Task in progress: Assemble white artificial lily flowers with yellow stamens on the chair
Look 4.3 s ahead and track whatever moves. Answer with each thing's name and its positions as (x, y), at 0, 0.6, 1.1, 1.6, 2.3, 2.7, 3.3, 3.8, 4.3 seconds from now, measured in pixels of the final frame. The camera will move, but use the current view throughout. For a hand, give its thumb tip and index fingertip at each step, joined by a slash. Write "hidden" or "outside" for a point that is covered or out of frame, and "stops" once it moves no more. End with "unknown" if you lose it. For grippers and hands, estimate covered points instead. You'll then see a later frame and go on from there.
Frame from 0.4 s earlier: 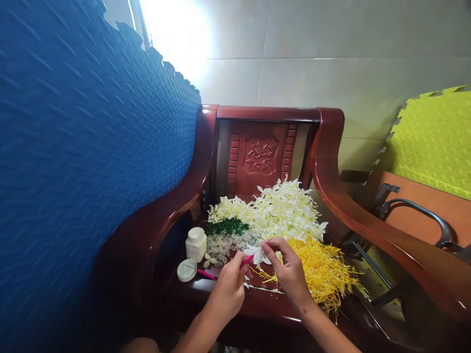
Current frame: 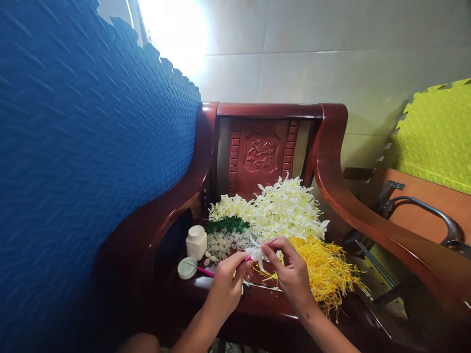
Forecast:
white artificial lily flower: (257, 254) (253, 252) (246, 254) (257, 261) (256, 267) (257, 266) (255, 269) (243, 273) (237, 279)
left hand: (250, 262)/(252, 275) (246, 260)/(249, 273) (243, 257)/(248, 270) (253, 264)/(259, 262) (256, 261)/(256, 262) (252, 257)/(250, 261) (250, 259)/(250, 263) (231, 237)/(245, 265) (239, 247)/(241, 268)
right hand: (264, 249)/(265, 253) (261, 252)/(261, 258) (258, 257)/(254, 261) (263, 255)/(260, 257) (263, 256)/(262, 257) (267, 255)/(265, 255) (264, 256)/(262, 257) (254, 264)/(252, 262) (250, 278)/(244, 275)

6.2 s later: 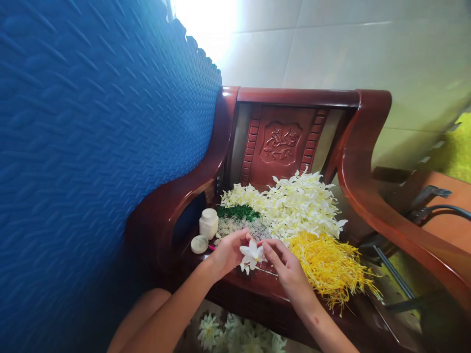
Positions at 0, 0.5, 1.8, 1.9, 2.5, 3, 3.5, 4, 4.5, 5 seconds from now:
pink pen-shaped tool: hidden hidden (268, 242) (267, 243) (249, 228) (245, 228) (250, 239) (252, 236) hidden hidden
white artificial lily flower: (252, 254) (250, 242) (276, 237) (274, 236) (253, 224) (248, 224) (255, 232) (257, 230) (258, 235) (257, 238)
left hand: (250, 230)/(253, 246) (250, 234)/(249, 240) (271, 246)/(263, 244) (270, 245)/(267, 247) (251, 231)/(250, 239) (246, 232)/(244, 240) (250, 243)/(246, 251) (251, 239)/(248, 247) (252, 237)/(257, 242) (250, 240)/(254, 248)
right hand: (265, 245)/(259, 245) (257, 256)/(258, 247) (285, 228)/(282, 235) (281, 226)/(279, 234) (285, 244)/(286, 243) (283, 235)/(283, 236) (271, 228)/(270, 226) (268, 229)/(266, 231) (264, 233)/(261, 228) (268, 242)/(263, 237)

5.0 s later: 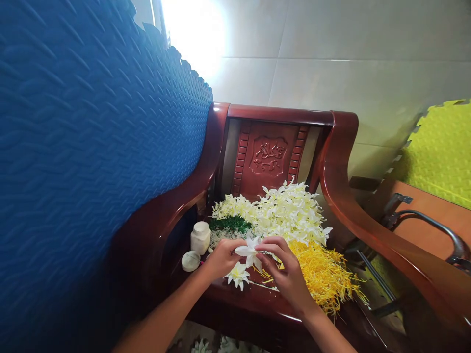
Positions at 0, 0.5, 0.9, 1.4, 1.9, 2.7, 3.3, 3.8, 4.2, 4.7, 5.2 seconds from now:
right hand: (261, 256)/(256, 250) (260, 261)/(256, 252) (258, 264)/(255, 252) (261, 263)/(256, 260) (262, 261)/(254, 256) (260, 252)/(256, 246) (263, 252)/(260, 243) (259, 248)/(255, 247) (262, 248)/(255, 243) (263, 255)/(258, 243) (265, 255)/(263, 253)

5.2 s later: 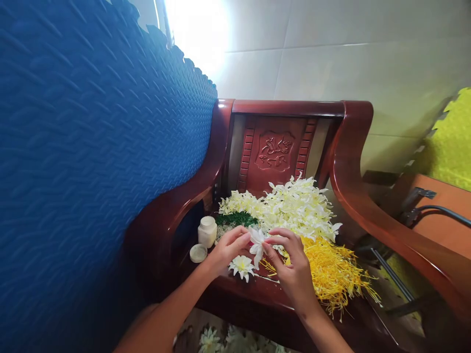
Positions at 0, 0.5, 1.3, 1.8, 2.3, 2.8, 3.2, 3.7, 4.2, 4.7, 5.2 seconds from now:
white artificial lily flower: (258, 243) (266, 262) (264, 255) (255, 244) (257, 256) (250, 243) (252, 238) (253, 240) (253, 241) (261, 256) (253, 236)
left hand: (251, 236)/(253, 242) (264, 257)/(262, 262) (256, 247)/(255, 255) (246, 230)/(250, 240) (253, 239)/(257, 252) (248, 230)/(246, 239) (256, 253)/(253, 241) (256, 257)/(255, 245) (255, 257)/(255, 244) (255, 260)/(261, 249) (255, 244)/(253, 236)
right hand: (268, 247)/(266, 245) (263, 242)/(262, 245) (286, 235)/(276, 237) (269, 246)/(267, 250) (268, 248)/(266, 250) (254, 260)/(254, 258) (257, 257)/(258, 262) (266, 256)/(262, 262) (267, 255)/(264, 260) (275, 244)/(268, 247) (291, 226)/(284, 227)

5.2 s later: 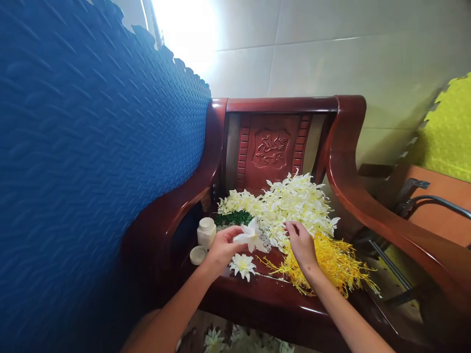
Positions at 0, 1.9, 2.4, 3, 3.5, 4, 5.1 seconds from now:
pink pen-shaped tool: hidden (233, 226) (230, 224) (235, 230) (240, 235) (242, 236) (240, 230)
white artificial lily flower: (252, 235) (237, 221) (235, 220) (242, 227) (246, 231) (248, 231) (244, 223)
left hand: (253, 243)/(251, 235) (239, 225)/(230, 225) (236, 224)/(225, 223) (233, 235)/(233, 234) (238, 238)/(236, 239) (240, 239)/(238, 240) (239, 234)/(245, 242)
right hand: (289, 223)/(283, 225) (255, 239)/(250, 236) (253, 240)/(250, 238) (255, 220)/(253, 224) (256, 224)/(255, 229) (255, 226)/(255, 230) (247, 212)/(244, 217)

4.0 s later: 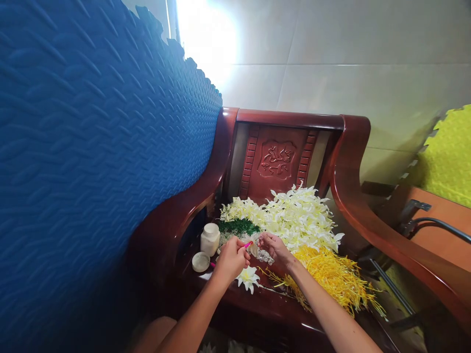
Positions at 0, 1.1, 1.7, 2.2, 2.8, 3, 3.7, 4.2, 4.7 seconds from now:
pink pen-shaped tool: (248, 245) (248, 239) (248, 239) (250, 234) (250, 235) (254, 237) (256, 245) (255, 246) (259, 250)
white artificial lily flower: (255, 240) (252, 232) (251, 234) (254, 231) (255, 230) (259, 233) (262, 241) (260, 240) (264, 245)
white fabric petal layer: hidden hidden hidden hidden hidden hidden hidden (281, 244) (282, 233)
left hand: (246, 248)/(245, 249) (247, 243)/(252, 252) (242, 249)/(249, 250) (246, 240)/(251, 245) (249, 239)/(253, 245) (253, 241)/(256, 249) (253, 250)/(254, 257) (252, 251)/(253, 257) (255, 254)/(256, 261)
right hand: (262, 236)/(261, 240) (256, 221)/(252, 226) (249, 226)/(254, 233) (251, 221)/(252, 227) (275, 245)/(270, 237) (272, 246)/(265, 240) (279, 236)/(273, 233) (286, 244)/(280, 242) (283, 230)/(284, 232)

